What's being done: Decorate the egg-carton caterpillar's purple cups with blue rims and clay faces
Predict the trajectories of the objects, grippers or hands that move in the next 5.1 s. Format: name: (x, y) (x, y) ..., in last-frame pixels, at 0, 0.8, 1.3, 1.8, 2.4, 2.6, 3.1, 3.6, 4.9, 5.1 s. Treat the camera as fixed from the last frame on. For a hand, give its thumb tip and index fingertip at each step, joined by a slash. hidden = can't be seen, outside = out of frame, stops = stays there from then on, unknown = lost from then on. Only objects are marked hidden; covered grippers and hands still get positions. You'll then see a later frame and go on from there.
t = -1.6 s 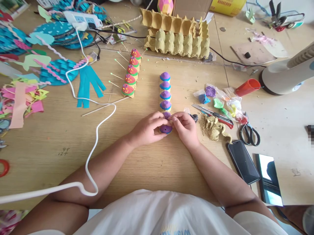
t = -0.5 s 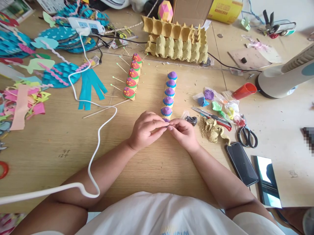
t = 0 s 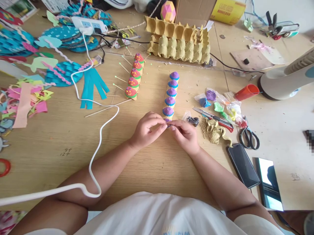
left hand: (167, 125)/(167, 126) (167, 123)/(166, 125) (165, 124)/(166, 127) (168, 128)/(170, 126) (167, 127)/(170, 127) (166, 126)/(169, 125) (168, 129)/(171, 127) (170, 131)/(171, 128) stops

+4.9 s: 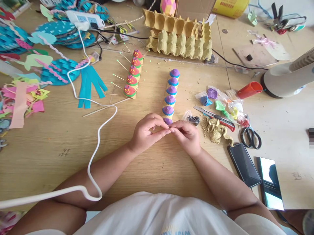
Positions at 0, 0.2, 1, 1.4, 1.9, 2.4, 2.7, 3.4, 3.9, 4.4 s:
left hand: (172, 130)/(168, 129) (172, 130)/(168, 130) (172, 133)/(167, 133) (167, 127)/(167, 128) (167, 125)/(168, 125) (169, 129)/(172, 125) (169, 128)/(169, 127) (167, 126)/(170, 123) stops
right hand: (169, 130)/(168, 129) (169, 129)/(168, 129) (169, 133)/(169, 132) (176, 124)/(175, 126) (174, 124)/(172, 126) (170, 126)/(168, 131) (171, 128)/(168, 128) (178, 120)/(176, 129) (176, 122)/(175, 127) (178, 121)/(172, 127)

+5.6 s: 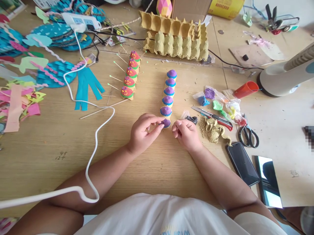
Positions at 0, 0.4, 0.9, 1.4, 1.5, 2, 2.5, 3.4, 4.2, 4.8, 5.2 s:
left hand: (162, 124)/(165, 120) (159, 122)/(162, 119) (160, 121)/(163, 118) (160, 122)/(163, 119) (160, 121)/(164, 119) (161, 122)/(164, 121) (162, 124)/(165, 123) (165, 128)/(167, 126) stops
right hand: (176, 120)/(172, 130) (175, 121)/(172, 124) (174, 121)/(171, 124) (172, 122)/(169, 125) (173, 120)/(170, 127) (174, 121)/(170, 130) (173, 122)/(167, 129) (168, 126)/(166, 128) (168, 127)/(168, 130) (168, 128)/(166, 128) (167, 129)/(166, 131)

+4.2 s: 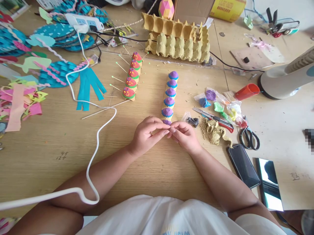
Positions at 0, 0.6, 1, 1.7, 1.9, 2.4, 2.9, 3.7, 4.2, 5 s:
left hand: (168, 130)/(169, 128) (167, 129)/(170, 128) (167, 129)/(170, 127) (166, 127)/(168, 126) (168, 129)/(168, 127) (168, 130)/(168, 128) (166, 128)/(168, 128) (163, 125)/(167, 122) stops
right hand: (170, 128)/(169, 131) (170, 130)/(168, 129) (169, 130)/(167, 132) (169, 130)/(167, 132) (170, 129)/(168, 133) (170, 128)/(169, 134) (171, 130)/(167, 128) (172, 125)/(168, 124) (176, 122)/(170, 126) (179, 119)/(170, 130)

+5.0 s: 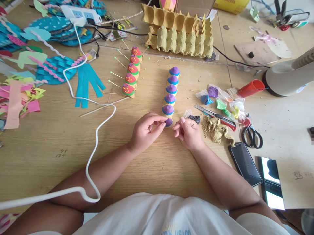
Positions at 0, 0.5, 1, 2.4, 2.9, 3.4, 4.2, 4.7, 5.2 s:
left hand: (165, 123)/(167, 121) (164, 123)/(168, 121) (168, 128)/(171, 123) (167, 126)/(169, 125) stops
right hand: (180, 117)/(171, 128) (175, 121)/(169, 125) (175, 120)/(168, 131) (171, 126)/(170, 127) (172, 125)/(171, 127) (171, 127)/(170, 128) stops

